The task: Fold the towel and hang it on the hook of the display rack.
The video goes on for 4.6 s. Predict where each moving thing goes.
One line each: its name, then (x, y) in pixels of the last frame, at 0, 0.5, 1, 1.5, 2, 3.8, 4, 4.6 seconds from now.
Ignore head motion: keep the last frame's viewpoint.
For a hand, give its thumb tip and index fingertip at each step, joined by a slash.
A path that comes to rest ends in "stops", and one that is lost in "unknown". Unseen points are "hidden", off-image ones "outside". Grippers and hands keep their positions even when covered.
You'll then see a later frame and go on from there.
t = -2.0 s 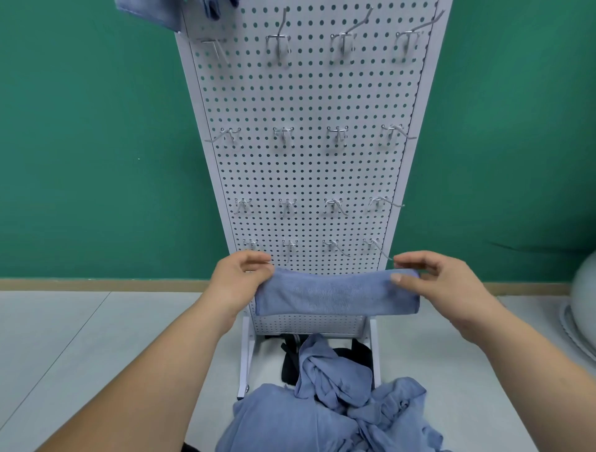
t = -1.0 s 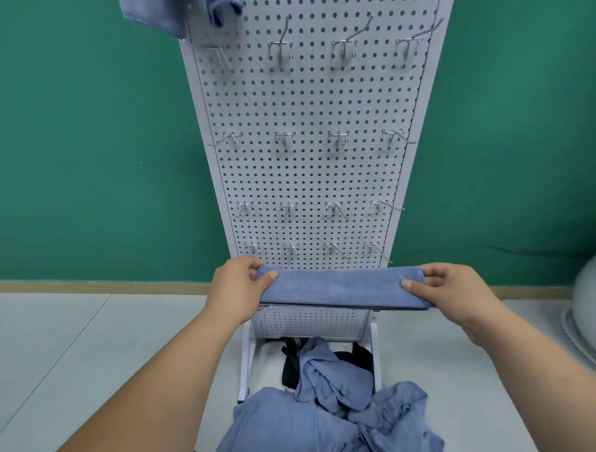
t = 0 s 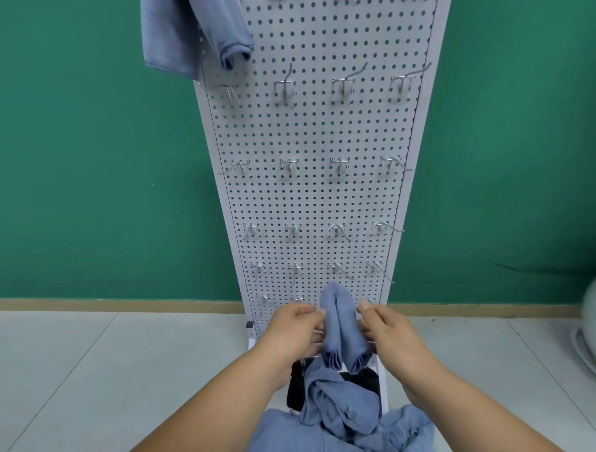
blue towel: (343, 326) (329, 272) (314, 80) outside outside hidden hidden hidden
blue towel: hidden hidden hidden hidden hidden outside outside (325, 378)
left hand: (322, 310)/(322, 312) (324, 290)/(318, 253) (293, 109)/(291, 62) outside (253, 16)/(251, 21) outside outside/(304, 449) (303, 305)/(304, 304)
right hand: (363, 301)/(352, 315) (333, 296)/(339, 268) (344, 101)/(340, 62) outside (302, 10)/outside outside outside/(335, 442) (351, 340)/(351, 339)

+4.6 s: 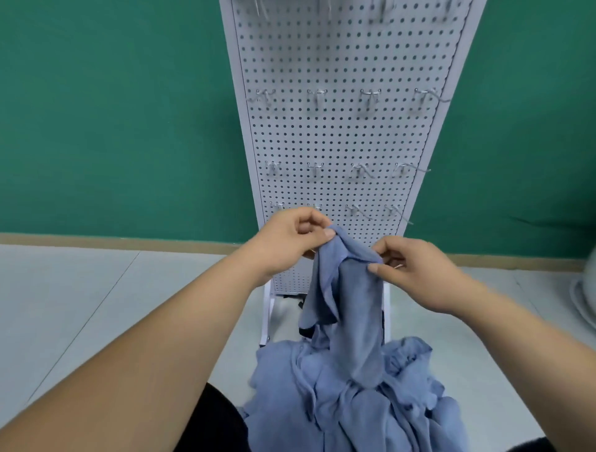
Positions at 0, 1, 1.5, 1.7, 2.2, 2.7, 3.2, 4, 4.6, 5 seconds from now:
blue towel: (346, 298) (370, 301) (381, 276) (376, 279) (372, 303) (367, 278) (360, 278) (360, 297) (368, 301) (367, 303)
left hand: (329, 235)/(329, 234) (334, 255)/(335, 254) (288, 245)/(290, 252) (293, 239)/(295, 243) (373, 256)/(374, 251) (311, 230)/(310, 233) (298, 236)/(298, 237) (368, 247)/(366, 234) (366, 251)/(369, 240) (368, 257)/(368, 252)
right hand: (371, 268)/(373, 267) (391, 241)/(397, 246) (433, 234)/(438, 239) (426, 236)/(431, 241) (375, 249)/(380, 253) (403, 257)/(410, 259) (415, 241)/(418, 244) (375, 256)/(386, 259) (381, 257)/(382, 260) (377, 256)/(379, 261)

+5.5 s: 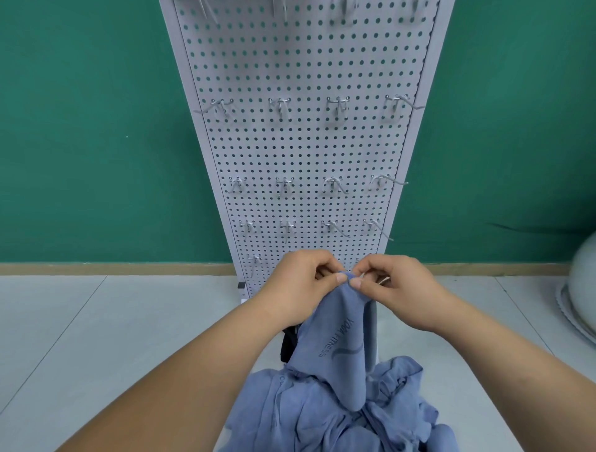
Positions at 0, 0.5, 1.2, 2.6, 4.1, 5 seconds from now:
blue towel: (339, 337) (327, 292) (336, 284) (346, 308) (336, 300) (345, 323)
left hand: (342, 276)/(345, 278) (246, 230)/(248, 232) (241, 236)/(241, 237) (336, 265)/(333, 263) (307, 270)/(304, 269) (344, 278)/(345, 269)
right hand: (352, 282)/(356, 282) (408, 264)/(415, 269) (431, 236)/(438, 228) (360, 259)/(355, 258) (387, 272)/(386, 274) (351, 274)/(349, 261)

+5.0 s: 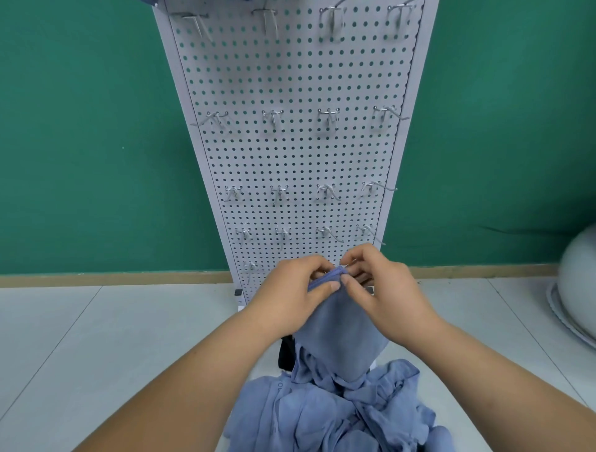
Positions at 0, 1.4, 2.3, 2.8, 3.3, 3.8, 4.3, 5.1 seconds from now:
blue towel: (340, 326) (342, 264) (345, 276) (344, 257) (339, 292) (336, 294) (342, 275) (371, 69)
left hand: (338, 282)/(339, 273) (252, 219)/(254, 234) (275, 264)/(278, 254) (269, 233)/(266, 241) (284, 268)/(272, 277) (319, 266)/(312, 281) (331, 272)/(330, 257) (341, 92)/(337, 46)
right hand: (345, 278)/(343, 266) (417, 227)/(412, 237) (413, 274)/(402, 260) (413, 240)/(410, 241) (384, 268)/(395, 280) (357, 268)/(351, 282) (355, 277)/(354, 260) (391, 100)/(401, 64)

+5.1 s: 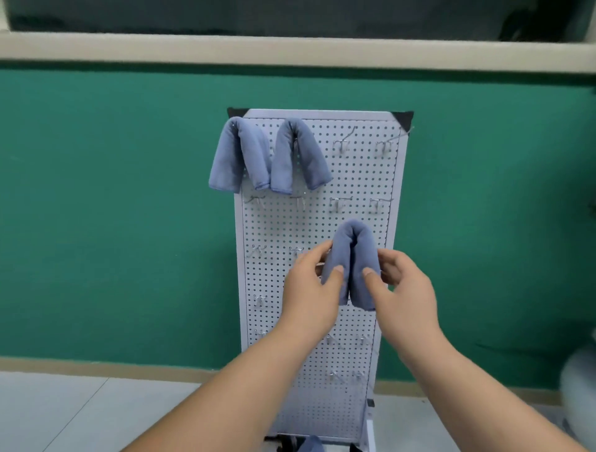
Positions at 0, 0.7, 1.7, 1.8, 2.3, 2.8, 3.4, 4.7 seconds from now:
blue towel: (353, 261) (360, 108) (347, 186) (347, 186) hidden hidden hidden hidden
blue towel: hidden hidden hidden hidden outside outside (329, 445) (328, 421)
left hand: (340, 263)/(338, 240) (328, 119)/(333, 98) (324, 346)/(324, 317) (314, 416)/(318, 385) outside outside (298, 384)/(301, 380) (297, 369)/(287, 375)
right hand: (366, 270)/(369, 255) (388, 121)/(381, 109) (355, 345)/(354, 315) (355, 406)/(349, 370) outside outside (351, 400)/(351, 408) (393, 389)/(390, 388)

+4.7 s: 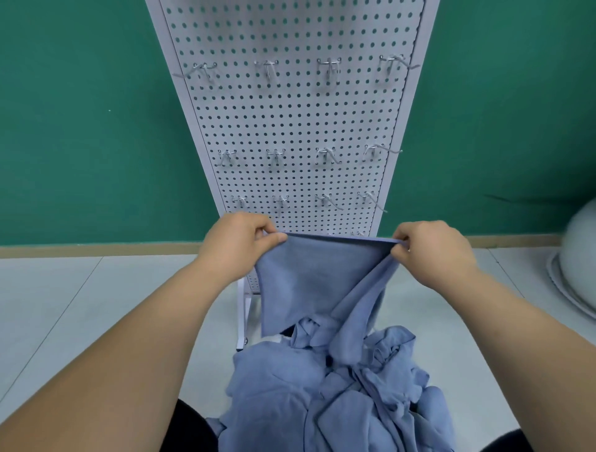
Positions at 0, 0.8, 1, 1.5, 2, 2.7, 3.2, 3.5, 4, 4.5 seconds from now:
blue towel: (324, 284) (341, 311) (337, 328) (325, 284) (317, 282) (330, 303) (337, 312) (336, 309) (329, 297) (311, 259)
left hand: (283, 234)/(272, 242) (330, 261)/(335, 246) (332, 264)/(329, 269) (276, 234)/(275, 241) (258, 239)/(260, 242) (326, 253)/(325, 238) (338, 262)/(336, 244) (327, 256)/(330, 247) (306, 233)/(308, 233) (239, 213)/(240, 214)
right hand: (402, 247)/(398, 247) (344, 244)/(343, 246) (336, 252)/(337, 252) (367, 260)/(373, 258) (385, 243)/(382, 246) (346, 255)/(348, 256) (339, 261)/(341, 251) (347, 258)/(352, 263) (350, 264)/(354, 257) (384, 246)/(391, 244)

